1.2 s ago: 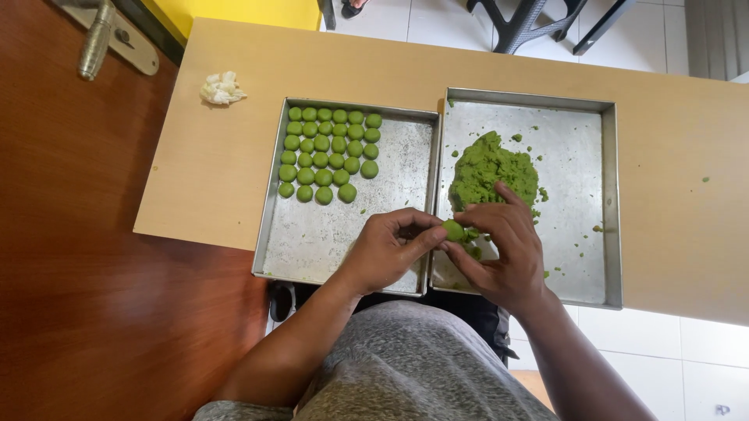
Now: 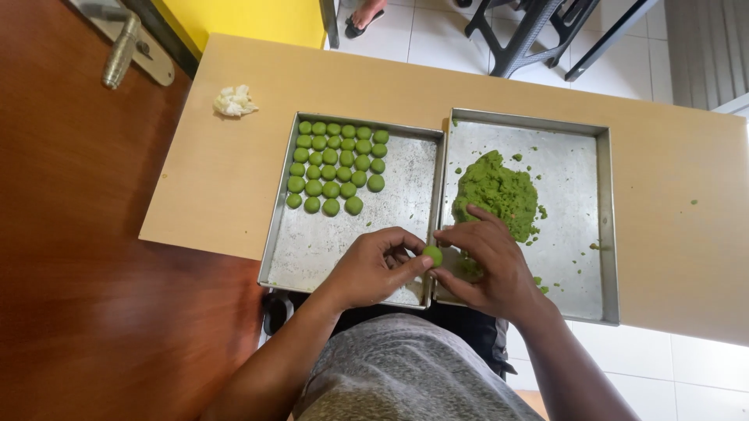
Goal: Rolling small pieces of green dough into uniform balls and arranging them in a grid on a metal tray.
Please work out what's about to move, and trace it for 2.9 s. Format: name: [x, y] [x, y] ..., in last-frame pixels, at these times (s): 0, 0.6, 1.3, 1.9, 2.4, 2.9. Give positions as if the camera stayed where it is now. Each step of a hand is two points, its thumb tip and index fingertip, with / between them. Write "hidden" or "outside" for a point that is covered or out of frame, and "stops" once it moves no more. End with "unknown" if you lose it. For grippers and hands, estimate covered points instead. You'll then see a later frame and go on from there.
small green dough ball: [432, 255] [450, 256] [446, 253] stops
left hand: [430, 264]/[427, 258] [439, 257]/[442, 247] [435, 257]/[434, 230] [434, 254]/[436, 239] [435, 260]/[435, 245] [441, 261]/[442, 247]
right hand: [429, 269]/[434, 239] [446, 267]/[451, 241] [442, 265]/[445, 241] [442, 265]/[444, 239] [439, 267]/[448, 244] [439, 273]/[454, 251]

